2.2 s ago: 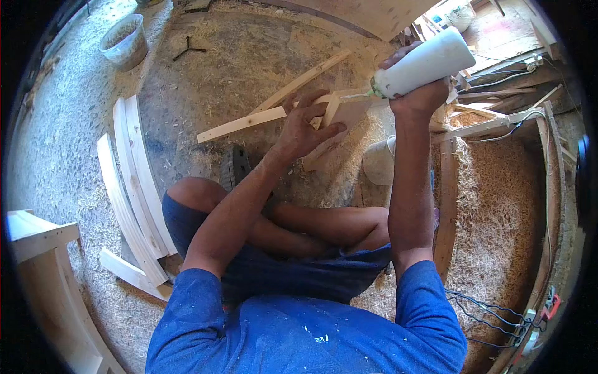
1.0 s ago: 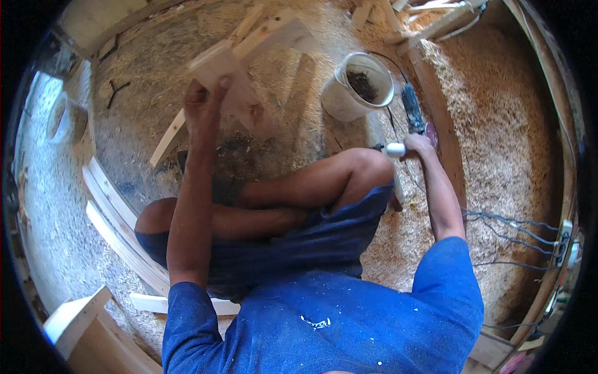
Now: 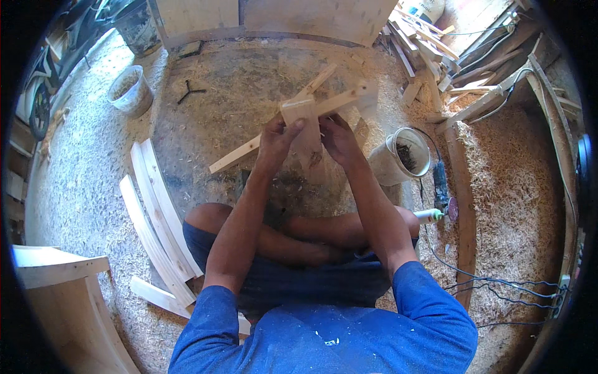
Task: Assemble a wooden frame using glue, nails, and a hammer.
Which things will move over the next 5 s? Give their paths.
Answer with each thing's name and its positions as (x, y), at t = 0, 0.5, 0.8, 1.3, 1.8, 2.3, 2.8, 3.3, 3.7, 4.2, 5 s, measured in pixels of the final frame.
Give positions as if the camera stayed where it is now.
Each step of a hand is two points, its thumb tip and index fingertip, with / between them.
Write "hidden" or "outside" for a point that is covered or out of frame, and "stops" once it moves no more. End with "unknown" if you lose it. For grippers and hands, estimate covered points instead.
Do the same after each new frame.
short wooden board: (306, 136) (304, 131) (264, 116) (259, 115) (258, 121) (259, 132) (253, 133) (246, 138) (252, 136) (253, 134) (247, 137)
L-shaped wooden frame section: (327, 107) (320, 74) (329, 54) (324, 61) (329, 63) (328, 71) (310, 72) (308, 73) (315, 73) (308, 69) (308, 65)
left hand: (303, 123)/(302, 115) (309, 128)/(306, 110) (265, 101)/(260, 89) (257, 95)/(249, 84) (256, 95)/(251, 84) (255, 102)/(249, 90) (227, 111)/(220, 97) (212, 118)/(207, 104) (221, 113)/(213, 100) (221, 111)/(212, 97) (213, 113)/(204, 100)
right hand: (323, 117)/(318, 109) (386, 61)/(383, 54) (411, 59)/(403, 50) (410, 67)/(401, 58) (408, 71)/(400, 62) (403, 88)/(392, 83) (411, 150)/(411, 145) (392, 150)/(391, 148) (415, 147)/(416, 147) (422, 139)/(421, 136) (397, 149)/(402, 155)

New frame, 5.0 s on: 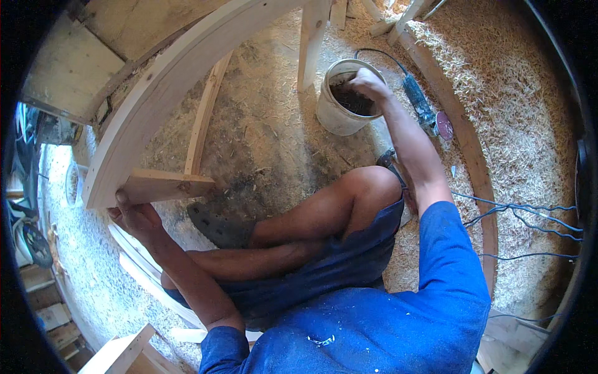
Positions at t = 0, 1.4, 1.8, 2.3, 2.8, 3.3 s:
L-shaped wooden frame section: (178, 70) (188, 56) (179, 70) (175, 75) (161, 92) (159, 96)
left hand: (117, 196)/(110, 183) (142, 174)/(131, 173) (141, 176)/(131, 173) (134, 169)/(126, 165) (136, 172)/(126, 166) (131, 174)/(124, 166)
right hand: (347, 86)/(355, 90) (76, 173)/(36, 170) (81, 174)/(48, 171) (98, 181)/(54, 158) (381, 135)/(378, 128) (380, 169)/(378, 161)

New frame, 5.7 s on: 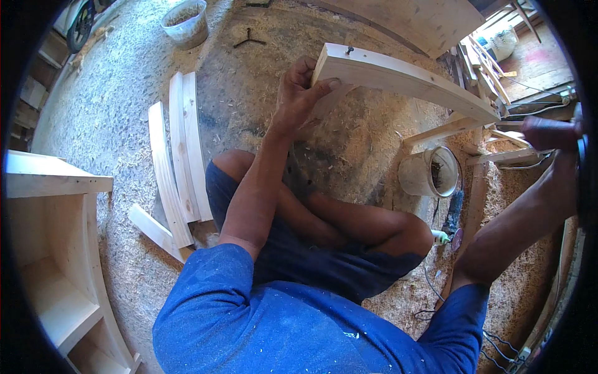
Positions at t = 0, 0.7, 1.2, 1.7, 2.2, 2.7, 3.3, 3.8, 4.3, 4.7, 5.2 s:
short wooden board: (327, 103) (309, 114) (313, 111) (311, 110) (308, 114) (309, 113) (305, 114) (309, 113) (308, 113) (308, 113) (315, 126)
L-shaped wooden frame section: (411, 80) (390, 84) (401, 84) (393, 76) (398, 83) (394, 84) (373, 70) (375, 67) (382, 70) (390, 82) (395, 93)
claw hammer with red and black handle: (561, 134) (449, 70) (476, 89) (449, 138) (369, 135) (361, 169) (369, 195) stops
metal nail: hidden hidden hidden hidden hidden hidden hidden hidden (422, 157) (449, 132) (376, 66)
left hand: (330, 84)/(321, 72) (318, 92)/(309, 82) (323, 90)/(315, 79) (329, 84)/(322, 67) (325, 92)/(315, 72) (315, 90)/(308, 78) (299, 87)/(290, 62) (304, 83)/(292, 59) (310, 83)/(300, 61) (317, 90)/(311, 80) (338, 104)/(334, 88)
right hand: (557, 115)/(550, 119) (457, 105)/(453, 93) (460, 128)/(474, 92) (448, 163)/(453, 138) (381, 151)/(371, 130) (373, 175)/(367, 163) (415, 172)/(415, 170) (418, 172)/(416, 172) (427, 167)/(426, 167) (457, 142)/(458, 145) (396, 58)/(399, 50)

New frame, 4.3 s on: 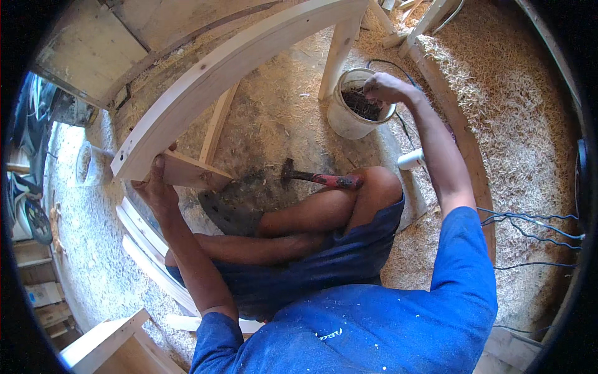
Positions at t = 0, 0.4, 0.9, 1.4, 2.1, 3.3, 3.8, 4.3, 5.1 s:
short wooden board: (190, 172) (192, 170) (197, 183) (198, 184) (198, 181) (198, 182) (199, 188) (201, 194) (196, 181)
L-shaped wooden frame section: (220, 65) (231, 72) (220, 92) (220, 91) (229, 79) (231, 75) (223, 86) (236, 79) (232, 70)
claw hammer with red and black handle: (320, 178) (320, 178) (320, 178) (320, 178) (310, 177) hidden (168, 125) (183, 142) (410, 240)
metal nail: (360, 91) (311, 69) (122, 154) (122, 155) (133, 150) stops
left hand: (164, 155)/(150, 139) (179, 148)/(174, 141) (192, 152)/(183, 137) (195, 152)/(184, 137) (195, 145)/(183, 130) (190, 150)/(181, 135) (193, 151)/(185, 137) (192, 153)/(182, 138) (170, 155)/(167, 141)
right hand: (375, 96)/(374, 96) (339, 67)/(346, 68) (128, 119)/(125, 106) (127, 124)/(124, 116) (310, 165)/(311, 148) unknown

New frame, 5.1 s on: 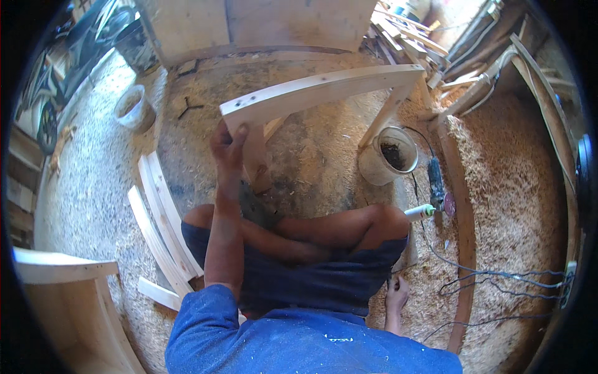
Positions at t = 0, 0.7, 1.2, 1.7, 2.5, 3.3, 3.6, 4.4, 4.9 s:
white glue bottle: (419, 212) (419, 212) (419, 212) (419, 212) (419, 212) (419, 212) (408, 216) (276, 52) (120, 91)
short wooden board: (255, 157) (241, 210) (209, 158) (185, 110) (189, 135) (200, 147) (204, 139) (191, 136) (191, 124)
L-shaped wooden frame section: (322, 90) (326, 130) (290, 63) (265, 155) (258, 154) (297, 155) (295, 156) (235, 163) (227, 167)
claw hammer with red and black handle: (394, 280) hidden hidden hidden hidden (382, 297) stops
left hand: (247, 127)/(245, 116) (268, 190)/(251, 179) (178, 181)/(174, 173) (196, 121)/(157, 108) (207, 126)/(157, 113) (175, 116)/(159, 103) (178, 106)/(177, 98) (195, 118)/(182, 103) (202, 120)/(187, 106)
right hand: (396, 280)/(402, 274) (395, 97)/(353, 76) (308, 86)/(316, 62) (293, 164)/(292, 146) (315, 141)/(312, 123) (415, 151)/(419, 151) (418, 216)/(420, 214) (369, 32)/(316, 25) (199, 27)/(165, 41)

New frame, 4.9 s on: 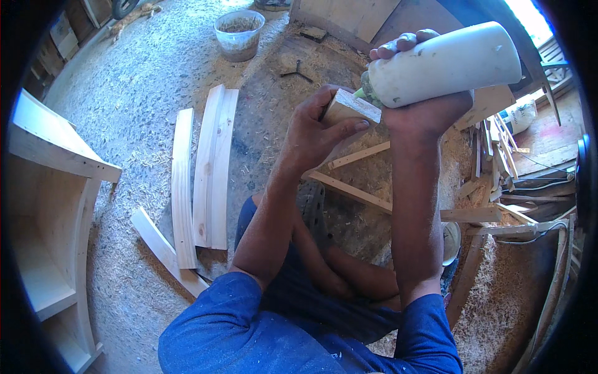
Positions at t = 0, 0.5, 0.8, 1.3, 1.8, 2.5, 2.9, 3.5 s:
white glue bottle: (439, 65) (441, 78) (458, 95) (516, 178) (532, 223) (526, 226) (501, 249) (407, 296)
short wooden board: (344, 117) (341, 115) (342, 116) (336, 131) (323, 134) (312, 133) (324, 139) (322, 142)
L-shaped wooden frame section: (355, 193) (356, 193) (361, 195) (377, 196) (387, 204) (381, 202) (389, 206) (386, 205)
left hand: (361, 126)/(351, 95) (361, 124)/(352, 98) (362, 123)/(350, 99) (345, 118)/(340, 99) (318, 99)/(313, 82) (305, 97)/(300, 80) (322, 101)/(297, 62) (312, 103)/(303, 79)
right hand: (462, 61)/(427, 31) (454, 69)/(425, 48) (470, 86)/(442, 63) (523, 185)/(504, 154) (538, 224)/(534, 208) (533, 228)/(530, 213) (511, 252)/(503, 239) (408, 306)/(417, 301)

